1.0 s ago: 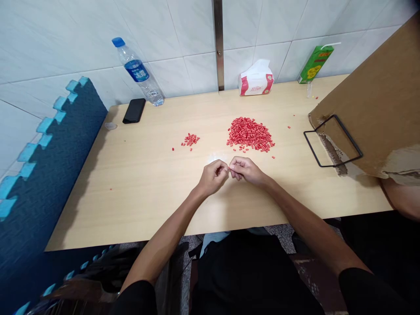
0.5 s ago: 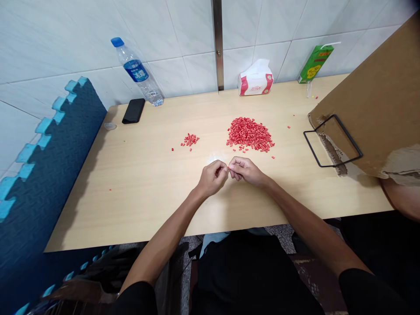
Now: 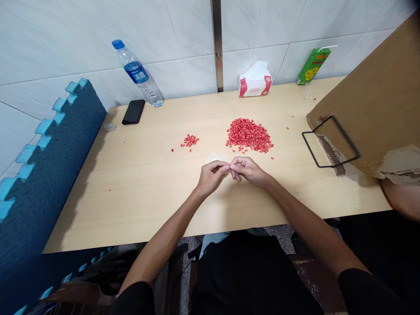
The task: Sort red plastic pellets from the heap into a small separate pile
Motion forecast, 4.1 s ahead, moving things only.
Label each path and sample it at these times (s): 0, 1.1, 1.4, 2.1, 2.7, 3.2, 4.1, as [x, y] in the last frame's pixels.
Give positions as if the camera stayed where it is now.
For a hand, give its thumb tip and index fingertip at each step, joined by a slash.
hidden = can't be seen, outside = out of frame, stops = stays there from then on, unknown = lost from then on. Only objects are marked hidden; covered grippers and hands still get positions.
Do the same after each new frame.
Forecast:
small red plastic pellet: [230, 169] [231, 170] [230, 170] [222, 162] hidden hidden hidden
left hand: [230, 168]/[230, 168] [231, 170]/[229, 171] [231, 170]/[229, 170] [220, 162]/[220, 161] [181, 141]/[182, 140] [221, 170]/[225, 161] [227, 166]/[227, 164]
right hand: [231, 166]/[232, 171] [232, 169]/[232, 173] [232, 169]/[232, 173] [235, 161]/[236, 168] [246, 156]/[245, 152] [244, 153]/[242, 155] [246, 152]/[243, 152]

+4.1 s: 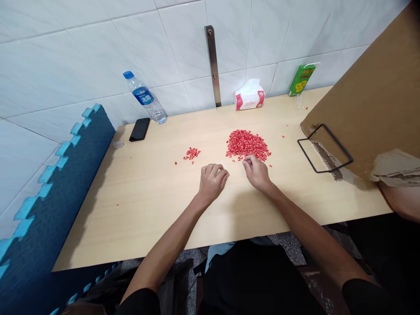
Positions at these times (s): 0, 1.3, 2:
small red plastic pellet: [243, 160] [229, 173] [228, 173]
right hand: [244, 162]/[242, 161] [232, 175]/[227, 176] [228, 176]/[226, 175]

